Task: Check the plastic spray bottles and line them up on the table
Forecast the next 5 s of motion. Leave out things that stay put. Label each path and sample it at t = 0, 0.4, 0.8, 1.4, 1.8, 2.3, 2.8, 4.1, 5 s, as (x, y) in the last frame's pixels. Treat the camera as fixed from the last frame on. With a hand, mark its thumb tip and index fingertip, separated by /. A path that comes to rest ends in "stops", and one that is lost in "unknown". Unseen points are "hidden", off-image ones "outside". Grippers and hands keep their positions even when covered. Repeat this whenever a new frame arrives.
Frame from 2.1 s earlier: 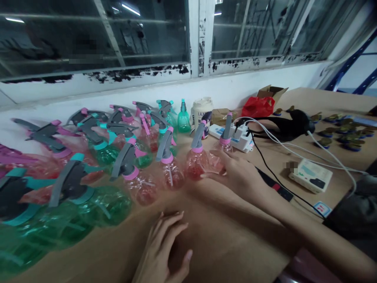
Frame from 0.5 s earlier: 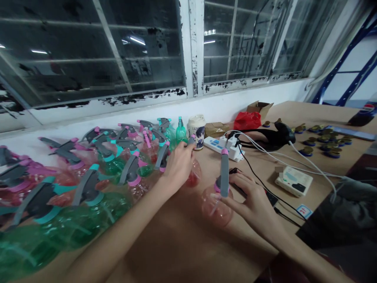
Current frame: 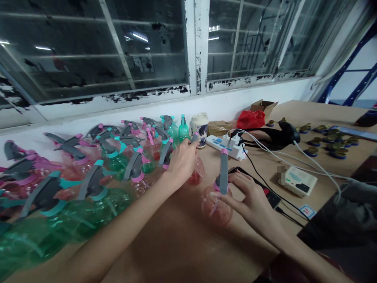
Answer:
pink spray bottle with grey trigger: (219, 197) (208, 208) (168, 229) (157, 242) (155, 240) (147, 243) (146, 244) (144, 242) (143, 240)
left hand: (196, 150)/(199, 147) (191, 157)/(196, 148) (160, 228)/(165, 191) (166, 251)/(165, 201) (162, 226)/(168, 203) (154, 234)/(150, 240) (156, 234)/(158, 237) (158, 230)/(162, 219) (157, 228)/(160, 219)
right hand: (217, 192)/(220, 191) (203, 203)/(206, 199) (161, 233)/(170, 221) (152, 282)/(166, 230) outside/(166, 234) (182, 239)/(177, 218) (178, 232)/(172, 221) stops

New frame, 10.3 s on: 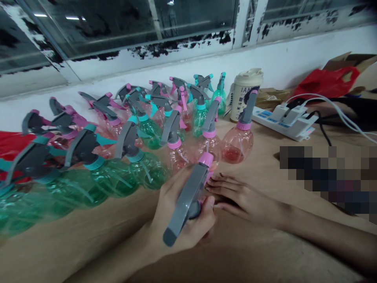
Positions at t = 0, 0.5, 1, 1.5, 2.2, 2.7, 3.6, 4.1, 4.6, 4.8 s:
pink spray bottle with grey trigger: (193, 208) (209, 210) (224, 212) (274, 167) (266, 129) (262, 127) (270, 134) stops
right hand: (218, 209)/(206, 191) (228, 242)/(206, 189) (223, 281)/(215, 211) (283, 194)/(278, 160) (270, 141)/(269, 126) (267, 143)/(271, 117) outside outside outside outside

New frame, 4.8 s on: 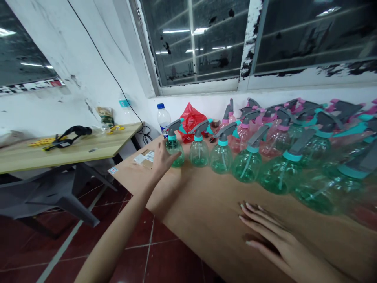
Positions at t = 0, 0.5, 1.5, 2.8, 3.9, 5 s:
green spray bottle with grey trigger: (174, 147) (262, 194) outside outside outside outside
left hand: (179, 150)/(171, 139) (276, 218)/(254, 179) outside outside outside outside
right hand: (253, 240)/(241, 216) (272, 240)/(278, 192) outside outside outside outside

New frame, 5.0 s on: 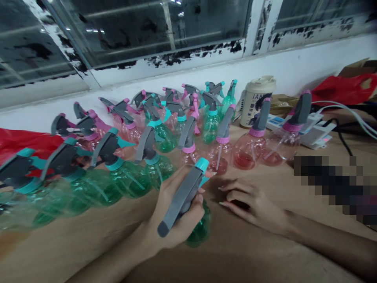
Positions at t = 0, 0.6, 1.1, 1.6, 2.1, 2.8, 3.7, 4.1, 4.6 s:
left hand: (197, 195)/(208, 190) (196, 197)/(208, 194) (198, 191)/(208, 189) (199, 191)/(209, 191) (200, 192)/(207, 192) (200, 193)/(214, 178) (202, 191)/(208, 187) (202, 192)/(209, 191) (212, 201)/(206, 178)
right hand: (228, 205)/(224, 206) (228, 205)/(223, 206) (229, 204)/(221, 203) (227, 204)/(222, 204) (226, 207)/(217, 201) (225, 209)/(214, 198) stops

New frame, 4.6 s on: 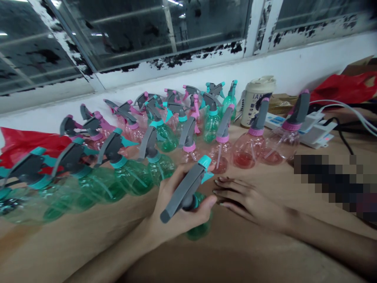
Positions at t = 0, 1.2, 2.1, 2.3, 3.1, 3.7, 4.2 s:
green spray bottle with grey trigger: (193, 204) (109, 244) (3, 223) (9, 219) outside stops
green spray bottle with grey trigger: (14, 206) (14, 206) (14, 206) (14, 206) (19, 218) outside (135, 256)
left hand: (210, 197)/(205, 175) (59, 279)/(67, 251) outside outside (20, 220)/outside (3, 278)/outside outside/(119, 252)
right hand: (227, 205)/(214, 195) (193, 219)/(186, 209) (110, 258)/(103, 253) (113, 254)/(108, 249) (114, 269)/(107, 263) (108, 281)/(102, 268) outside/(132, 234)

